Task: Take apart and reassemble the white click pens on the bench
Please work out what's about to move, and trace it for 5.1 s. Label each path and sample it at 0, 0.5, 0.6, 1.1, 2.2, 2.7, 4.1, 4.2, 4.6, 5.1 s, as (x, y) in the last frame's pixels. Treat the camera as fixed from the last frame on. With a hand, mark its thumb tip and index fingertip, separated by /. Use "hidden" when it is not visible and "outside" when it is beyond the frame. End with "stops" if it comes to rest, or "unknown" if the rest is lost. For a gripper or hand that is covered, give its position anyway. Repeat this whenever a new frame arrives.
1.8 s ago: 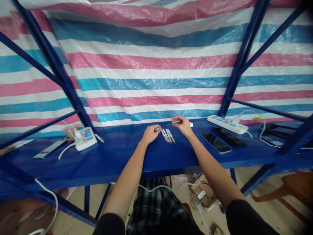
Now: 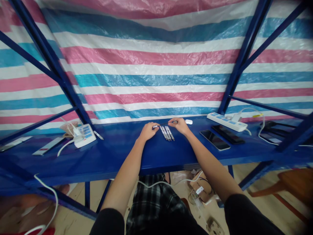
white click pen: (156, 127) (155, 126) (156, 126) (160, 127) (158, 126) (162, 127) stops
right hand: (168, 124)/(168, 123) (168, 124)/(169, 123) (167, 125)/(168, 123) (166, 126)/(166, 126) (169, 126)/(167, 124) (166, 128)/(165, 126) (163, 128)/(164, 128) stops

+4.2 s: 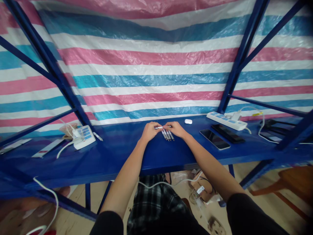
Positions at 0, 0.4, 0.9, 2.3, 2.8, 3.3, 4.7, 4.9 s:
white click pen: (162, 127) (162, 128) (162, 128) (172, 128) (178, 131) hidden hidden hidden
white click pen: (164, 135) (164, 135) (164, 135) (164, 135) (163, 134) (163, 133) (163, 125) (165, 125)
left hand: (162, 129)/(162, 128) (163, 129)/(162, 128) (162, 129)/(162, 128) (159, 126)/(164, 122) (168, 133)/(169, 133) (168, 133)/(168, 133) (164, 126)/(165, 126) (164, 127)/(165, 126)
right hand: (163, 128)/(163, 129) (163, 128)/(164, 130) (163, 129)/(164, 129) (169, 119)/(169, 114) (173, 127)/(173, 124) (169, 132)/(173, 133) (166, 126)/(167, 124) (165, 127)/(167, 122)

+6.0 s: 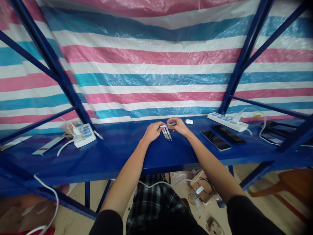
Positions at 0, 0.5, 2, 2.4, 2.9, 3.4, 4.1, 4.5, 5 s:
white click pen: (164, 126) (158, 126) stops
right hand: (167, 127)/(167, 123) (169, 126)/(169, 121) (166, 123)/(167, 123) (167, 123)/(168, 123) (172, 119)/(172, 120) (172, 119)/(172, 120) (166, 123)/(167, 124) (170, 120)/(170, 121) (171, 123)/(170, 120)

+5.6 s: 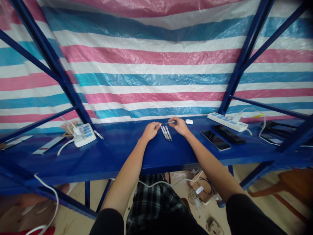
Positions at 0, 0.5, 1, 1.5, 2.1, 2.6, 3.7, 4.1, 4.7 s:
white click pen: (157, 126) (163, 126) (162, 127) (162, 127) (163, 127) (161, 122) (167, 124) (169, 124) (178, 131)
left hand: (161, 126)/(163, 125) (164, 127)/(164, 127) (164, 128)/(164, 126) (164, 128)/(164, 126) (164, 128)/(164, 127) (161, 122)/(159, 118) (157, 118)/(160, 116) (159, 120)/(161, 119) (167, 132)/(167, 131)
right hand: (170, 124)/(169, 122) (166, 127)/(165, 125) (165, 127)/(165, 127) (164, 126)/(165, 128) (164, 128)/(164, 128) (165, 124)/(165, 128) (166, 125)/(164, 115) (167, 124)/(166, 114) (173, 127)/(174, 124)

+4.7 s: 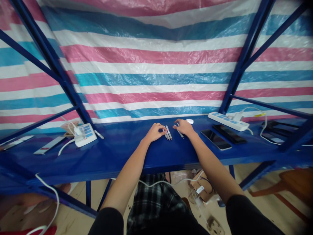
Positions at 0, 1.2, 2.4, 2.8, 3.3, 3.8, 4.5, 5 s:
white click pen: (164, 132) (164, 123) (164, 125) (164, 126) (164, 126) (164, 127) (158, 126) (157, 125)
left hand: (167, 132)/(167, 131) (166, 125)/(169, 120) (165, 126)/(166, 125) (164, 127)/(166, 125) (165, 127)/(167, 125) (164, 128)/(167, 127) (162, 126)/(163, 126) (162, 124)/(162, 125)
right hand: (173, 127)/(175, 124) (167, 124)/(166, 124) (166, 126)/(167, 124) (166, 126)/(168, 122) (166, 125)/(168, 123) (166, 126)/(167, 125) (171, 124)/(170, 121) (173, 116)/(171, 120)

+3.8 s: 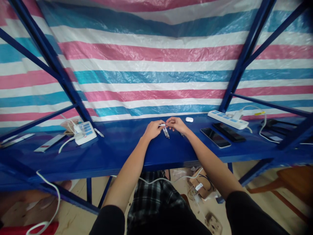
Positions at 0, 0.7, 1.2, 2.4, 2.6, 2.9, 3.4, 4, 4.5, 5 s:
white click pen: (163, 125) (158, 124) (157, 123) (157, 123) (158, 123) (160, 123) (158, 122) (157, 123) (160, 124) (162, 125)
right hand: (165, 124)/(167, 123) (170, 123)/(169, 119) (172, 115)/(170, 119) (170, 120)/(171, 119) (168, 121)/(169, 121) (167, 122)/(168, 122) (173, 117)/(170, 118) (171, 121)/(171, 119) (168, 124)/(167, 122) (166, 123)/(166, 127)

